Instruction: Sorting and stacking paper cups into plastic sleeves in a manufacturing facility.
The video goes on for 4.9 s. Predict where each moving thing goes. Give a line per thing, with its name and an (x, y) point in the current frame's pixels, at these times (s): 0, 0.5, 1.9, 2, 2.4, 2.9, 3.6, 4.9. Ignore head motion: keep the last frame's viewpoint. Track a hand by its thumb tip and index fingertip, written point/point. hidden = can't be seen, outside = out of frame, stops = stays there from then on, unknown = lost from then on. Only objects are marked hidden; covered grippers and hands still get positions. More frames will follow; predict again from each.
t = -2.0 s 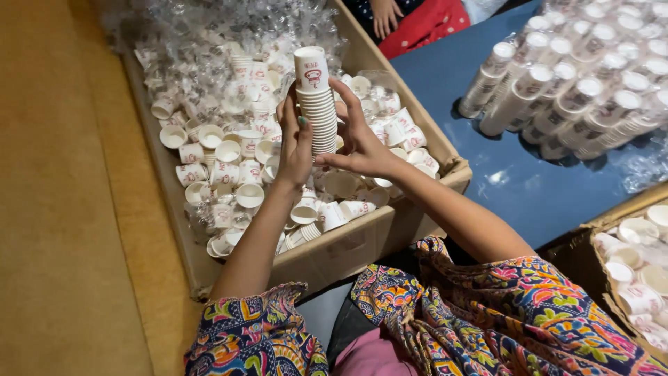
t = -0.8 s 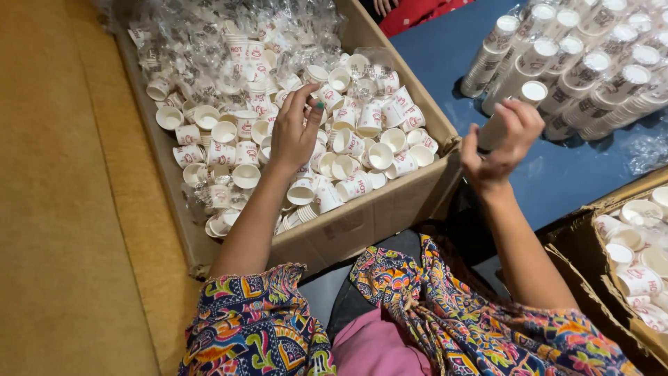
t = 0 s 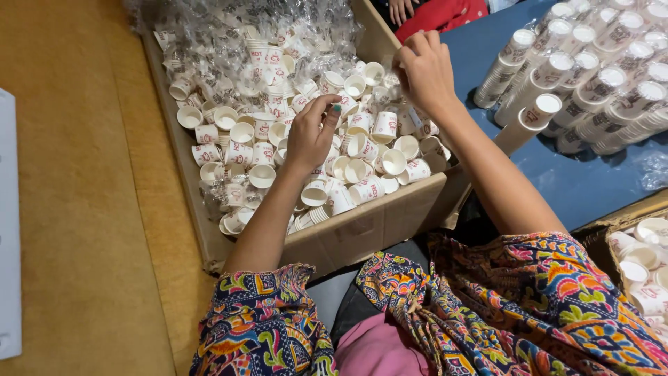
tall stack of paper cups: (526, 124) (526, 124) (526, 124) (526, 124) (526, 124) (533, 123) (549, 98) (596, 122)
clear plastic sleeve: (399, 89) (404, 46) (573, 68) (569, 66) (542, 93) (534, 111) (542, 89) (581, 117)
left hand: (338, 107)/(337, 98) (342, 63)/(355, 56) (541, 72)/(534, 79) (532, 75)/(528, 82) (507, 106)/(497, 111) (492, 135)/(488, 136) (512, 126)/(512, 121) (546, 99)/(571, 105)
right hand: (397, 75)/(399, 67) (465, 5)/(466, 3) (599, 90)/(600, 78) (577, 101)/(581, 87) (542, 126)/(544, 117) (527, 144)/(529, 141) (549, 129)/(541, 118) (647, 76)/(646, 74)

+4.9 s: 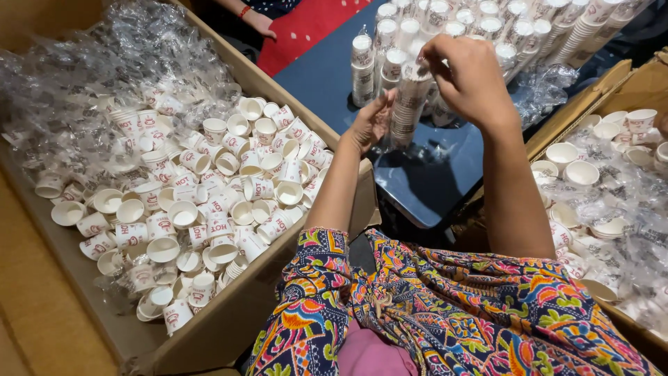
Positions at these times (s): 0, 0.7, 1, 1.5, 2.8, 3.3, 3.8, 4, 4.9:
tall stack of paper cups: (409, 104) (389, 109) (389, 112) (390, 109) (386, 106) (399, 89) (471, 34) (459, 83) (480, 90)
clear plastic sleeve: (410, 99) (389, 106) (390, 111) (391, 107) (386, 107) (400, 89) (474, 34) (462, 83) (480, 89)
left hand: (385, 91)/(414, 87) (405, 105)/(391, 74) (403, 109)/(394, 73) (404, 107)/(389, 96) (381, 85)/(366, 97) (358, 75)/(366, 84) (346, 75)/(361, 84) (348, 81)/(358, 91) (357, 80)/(361, 88)
right hand: (433, 54)/(432, 53) (409, 93)/(407, 83) (400, 100)/(396, 92) (417, 76)/(417, 68) (398, 89)/(407, 81) (413, 94)/(422, 73) (497, 54)/(524, 35) (484, 81)/(499, 54) (478, 85)/(513, 48)

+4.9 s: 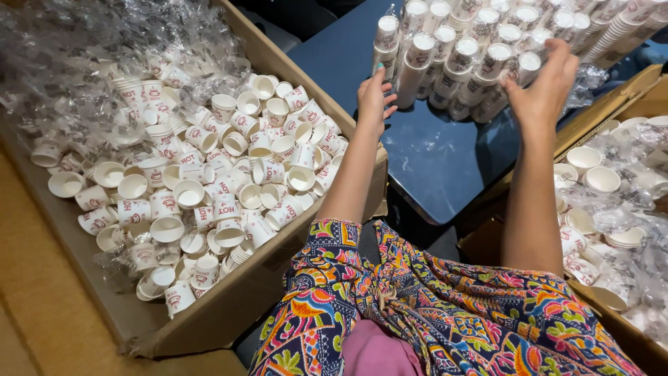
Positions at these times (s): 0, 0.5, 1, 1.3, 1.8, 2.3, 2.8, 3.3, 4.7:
tall stack of paper cups: (508, 87) (463, 98) hidden hidden hidden hidden hidden hidden hidden
clear plastic sleeve: (508, 87) (463, 98) hidden hidden hidden hidden hidden hidden hidden
short stack of paper cups: hidden hidden (176, 151) (170, 132) (194, 128) (193, 122) (174, 121) (180, 118) (170, 115)
white paper cup with red print: hidden hidden hidden hidden (241, 90) (209, 86) (167, 99) hidden hidden
left hand: (381, 67)/(383, 76) (341, 84)/(338, 81) (185, 140)/(180, 136) (179, 132)/(169, 117) (185, 127)/(201, 132) (180, 128)/(191, 125) (171, 133)/(178, 130) (188, 130)/(189, 133) (172, 129)/(164, 126)
right hand: (507, 81)/(550, 45) (348, 67)/(350, 52) (229, 130)/(233, 114) (179, 144)/(158, 114) (243, 79)/(246, 77) (211, 76)/(219, 71) (176, 105)/(174, 96) (177, 92)/(178, 80) (175, 109)/(170, 97)

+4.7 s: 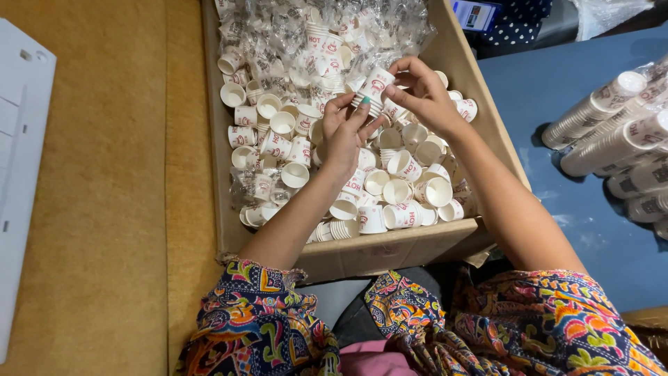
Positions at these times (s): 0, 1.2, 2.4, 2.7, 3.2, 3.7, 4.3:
short stack of paper cups: (374, 91) (383, 107) (381, 112) (375, 110) (375, 105) (380, 119) (380, 116)
white paper cup with red print: hidden hidden (396, 77) (386, 79) (381, 94) hidden hidden
left hand: (363, 104)/(355, 95) (380, 111)/(371, 96) (377, 111)/(376, 102) (368, 107)/(368, 100) (360, 104)/(360, 103) (376, 107)/(385, 119) (377, 107)/(382, 116)
right hand: (389, 91)/(389, 77) (414, 85)/(403, 78) (400, 79)/(411, 81) (394, 89)/(399, 87) (386, 103)/(394, 80) (392, 92)/(389, 90) (435, 107)/(431, 93)

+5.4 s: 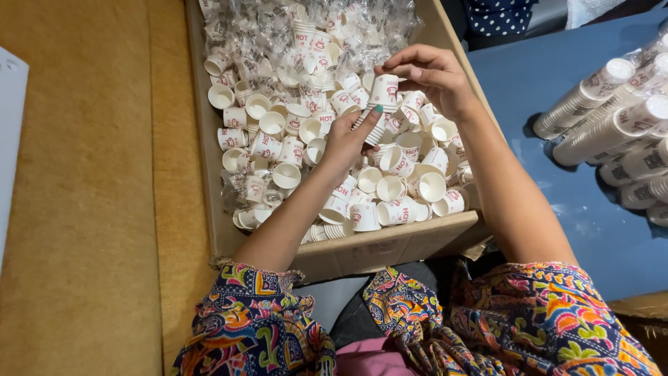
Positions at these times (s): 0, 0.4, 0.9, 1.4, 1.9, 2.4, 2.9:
short stack of paper cups: (377, 112) (367, 103) (368, 110) (369, 114) (375, 123) (356, 110) (364, 112)
white paper cup with red print: hidden hidden (393, 91) (374, 94) hidden hidden hidden
left hand: (377, 111)/(381, 122) (359, 97)/(370, 108) (356, 101)/(368, 109) (361, 99)/(374, 110) (372, 108)/(380, 123) (353, 96)/(366, 104) (359, 98)/(369, 111)
right hand: (413, 73)/(392, 62) (405, 80)/(391, 63) (394, 87)/(402, 86) (400, 83)/(390, 72) (398, 90)/(409, 92) (385, 107)/(382, 98) (407, 96)/(418, 90)

